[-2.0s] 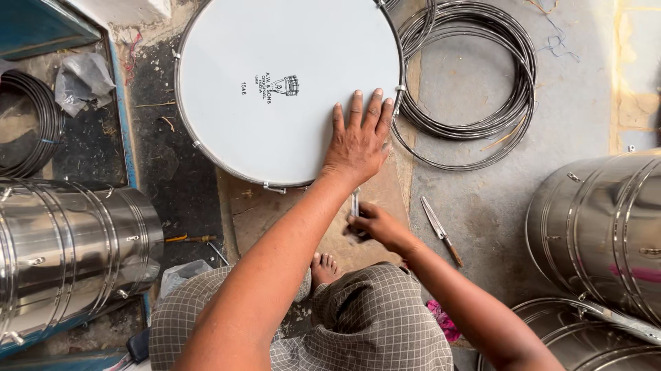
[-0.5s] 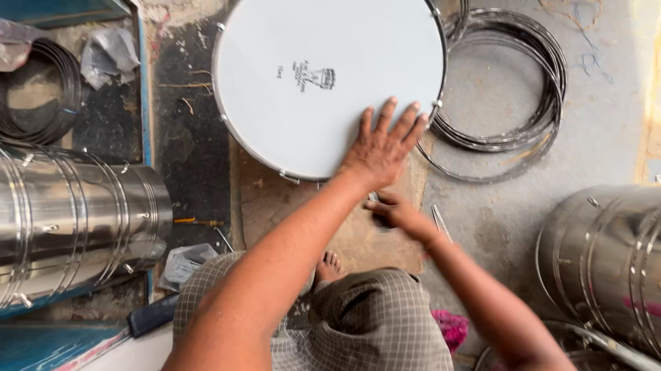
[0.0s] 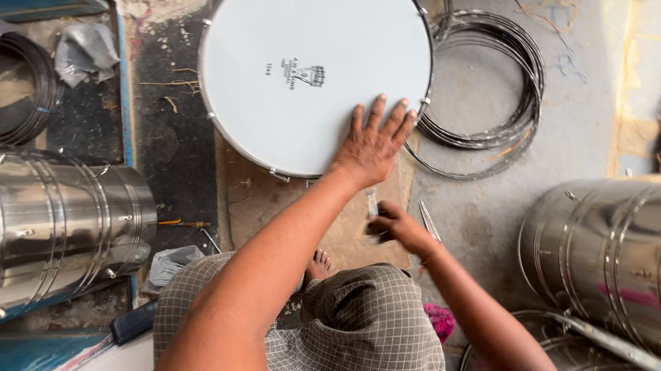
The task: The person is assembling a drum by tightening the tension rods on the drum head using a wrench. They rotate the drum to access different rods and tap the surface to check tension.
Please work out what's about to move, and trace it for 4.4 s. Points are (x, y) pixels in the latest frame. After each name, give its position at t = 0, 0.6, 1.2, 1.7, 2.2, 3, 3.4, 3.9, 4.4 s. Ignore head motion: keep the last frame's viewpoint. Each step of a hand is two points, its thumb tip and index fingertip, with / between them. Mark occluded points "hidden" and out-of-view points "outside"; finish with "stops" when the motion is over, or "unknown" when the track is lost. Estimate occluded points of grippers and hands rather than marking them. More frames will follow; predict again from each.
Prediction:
steel drum with white head: (315, 72) (313, 72) (309, 73) (312, 72) (312, 75) (308, 86) (334, 121) (321, 133) (333, 121)
small metal wrench: (373, 206) (391, 173) hidden hidden hidden (471, 250) (389, 189) (445, 170) (430, 187)
left hand: (389, 153)/(410, 112) (392, 156)/(408, 113) (384, 152)/(403, 111) (389, 150)/(409, 108) (390, 151)/(409, 113) (249, 107)/(218, 96) (286, 147)/(268, 144) (255, 156)/(256, 156) (247, 115)/(240, 121)
right hand: (374, 215)/(371, 216) (382, 185)/(380, 189) (329, 193)/(329, 186) (341, 191)/(333, 191) (384, 177)/(384, 178) (462, 266)/(465, 271) (374, 190)/(382, 198) (423, 171)/(428, 175) (401, 188)/(413, 192)

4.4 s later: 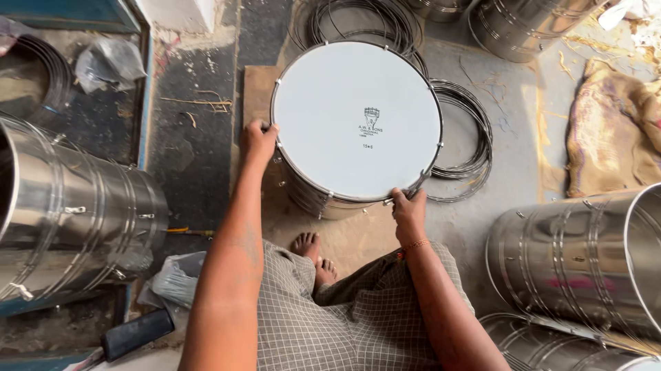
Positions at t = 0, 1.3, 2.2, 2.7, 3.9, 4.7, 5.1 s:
steel drum with white head: (355, 126) (337, 121) (327, 115) (327, 115) (346, 87) (333, 95) (330, 103)
small metal wrench: (416, 185) (416, 162) (434, 136) (448, 128) (408, 146) (433, 152) (445, 155)
left hand: (276, 125)/(268, 130) (276, 173)/(270, 183) (194, 219)/(178, 221) (220, 162)/(212, 166) (215, 109)/(213, 111) (203, 121)/(198, 125) (205, 127)/(200, 129)
right hand: (395, 187)/(404, 190) (410, 164)/(412, 163) (430, 142)/(431, 138) (435, 136)/(440, 133) (431, 150)/(426, 150) stops

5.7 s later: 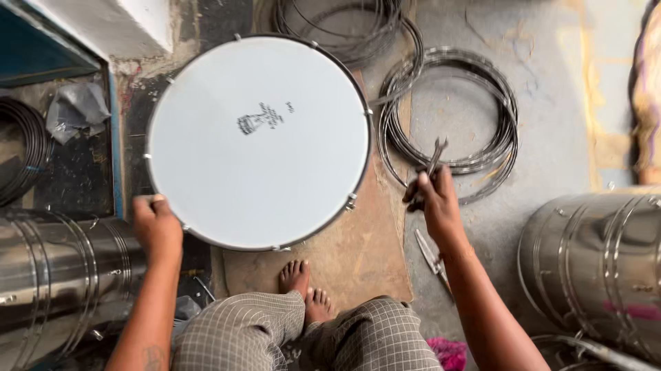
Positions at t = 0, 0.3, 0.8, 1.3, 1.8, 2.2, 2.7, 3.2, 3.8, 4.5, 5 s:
steel drum with white head: (259, 142) (259, 157) (277, 155) (271, 125) (279, 125) (278, 123) (276, 128) (271, 131) (272, 122) stops
small metal wrench: (434, 163) (422, 215) (385, 253) (333, 230) (325, 246) (364, 204) (328, 235) (363, 203) (329, 229) (358, 230) (346, 224)
left hand: (159, 195)/(157, 199) (186, 207)/(176, 210) (333, 238)/(340, 210) (373, 186)/(365, 141) (369, 183)/(368, 144) (366, 185)/(365, 145) (361, 183)/(362, 144) (359, 189)/(359, 147) (358, 181)/(360, 140) (356, 175)/(359, 140) (358, 175)/(361, 139)
right hand: (420, 175)/(417, 174) (420, 224)/(413, 222) (385, 272)/(390, 267) (327, 243)/(325, 235) (321, 232)/(314, 229) (358, 214)/(359, 219) (322, 239)/(322, 238) (358, 214)/(358, 217) (318, 234)/(315, 229) (359, 244)/(359, 243) (346, 225)/(344, 232)

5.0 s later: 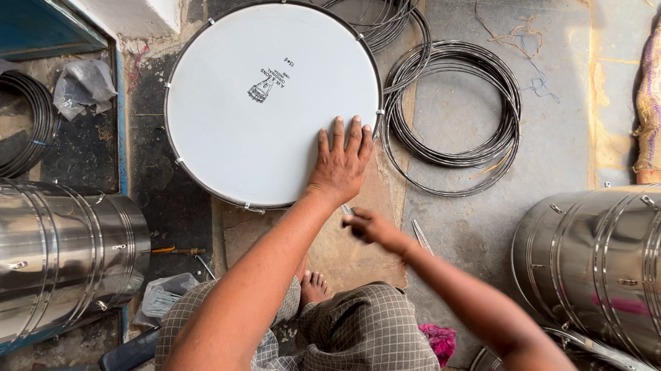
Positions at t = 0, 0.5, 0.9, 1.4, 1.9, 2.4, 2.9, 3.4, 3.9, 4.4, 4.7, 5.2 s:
steel drum with white head: (274, 105) (271, 111) (274, 107) (275, 102) (274, 108) (312, 113) (299, 114) (301, 114) (301, 112) (297, 112) (302, 120) (301, 117)
small metal wrench: (348, 213) (354, 222) (338, 219) (375, 225) (430, 263) (380, 243) hidden hidden hidden (375, 223) (378, 221) (383, 217)
left hand: (362, 165)/(366, 128) (361, 161)/(366, 127) (362, 163)/(367, 127) (372, 159)/(370, 123) (268, 210)/(248, 188) (374, 198)/(351, 182) (397, 199)/(384, 141) (392, 199)/(384, 140) (389, 195)/(383, 137) stops
right hand: (347, 214)/(346, 222) (354, 233)/(352, 233) (333, 222)/(330, 227) (372, 226)/(375, 231) (437, 267)/(437, 278) (379, 257)/(383, 255) (329, 234)/(326, 228) (382, 209)/(379, 210) (334, 233)/(329, 231) (378, 230)/(376, 230) (336, 237)/(332, 232) (382, 218)/(378, 218)

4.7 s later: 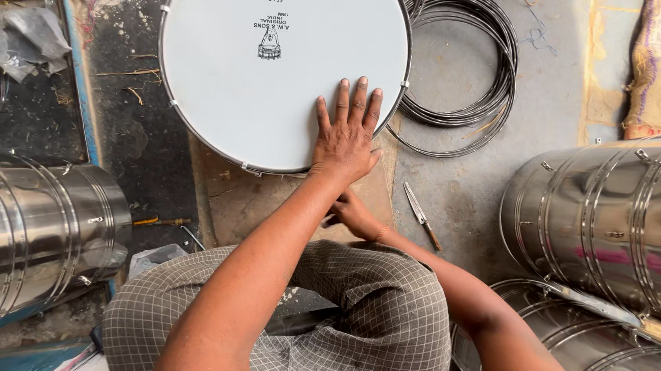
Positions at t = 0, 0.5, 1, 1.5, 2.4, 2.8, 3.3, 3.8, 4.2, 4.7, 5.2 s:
steel drum with white head: (285, 67) (284, 64) (279, 55) (278, 58) (275, 75) (269, 59) (273, 73) (267, 55) (277, 58) (272, 47) (272, 43)
small metal wrench: (367, 181) (372, 176) (359, 187) (344, 199) hidden hidden (358, 179) (351, 183) (345, 187) (336, 191) (336, 192)
left hand: (379, 155)/(377, 89) (380, 153)/(377, 90) (373, 150)/(371, 85) (370, 150)/(368, 85) (368, 145)/(366, 82) (365, 148)/(363, 85) (368, 150)/(365, 87) (366, 141)/(361, 77) (369, 148)/(366, 85) (369, 138)/(365, 73) (369, 140)/(365, 76)
right hand: (324, 199)/(320, 193) (372, 178)/(367, 178) (342, 200)/(328, 184) (342, 203)/(337, 197) (387, 168)/(376, 163) (314, 193)/(308, 189) (359, 186)/(350, 186) (310, 187)/(305, 185) (354, 170)/(351, 171) (331, 201)/(327, 195) (362, 169)/(356, 172)

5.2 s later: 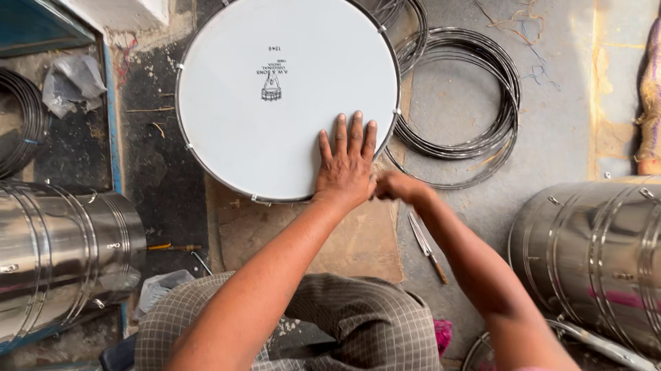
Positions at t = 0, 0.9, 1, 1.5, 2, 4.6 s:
steel drum with white head: (287, 95) (289, 95) (291, 101) (303, 116) (267, 162) hidden
small metal wrench: (347, 225) (347, 227) (375, 204) (457, 291) (536, 313) (383, 149)
left hand: (377, 178)/(371, 121) (373, 174)/(372, 119) (372, 174)/(373, 121) (365, 197)/(392, 168) (189, 206)/(201, 183) unknown
right hand: (373, 202)/(368, 204) (346, 218)/(343, 223) (364, 211)/(363, 217) (448, 296)/(456, 299) (528, 333)/(534, 336) (376, 166)/(377, 167)

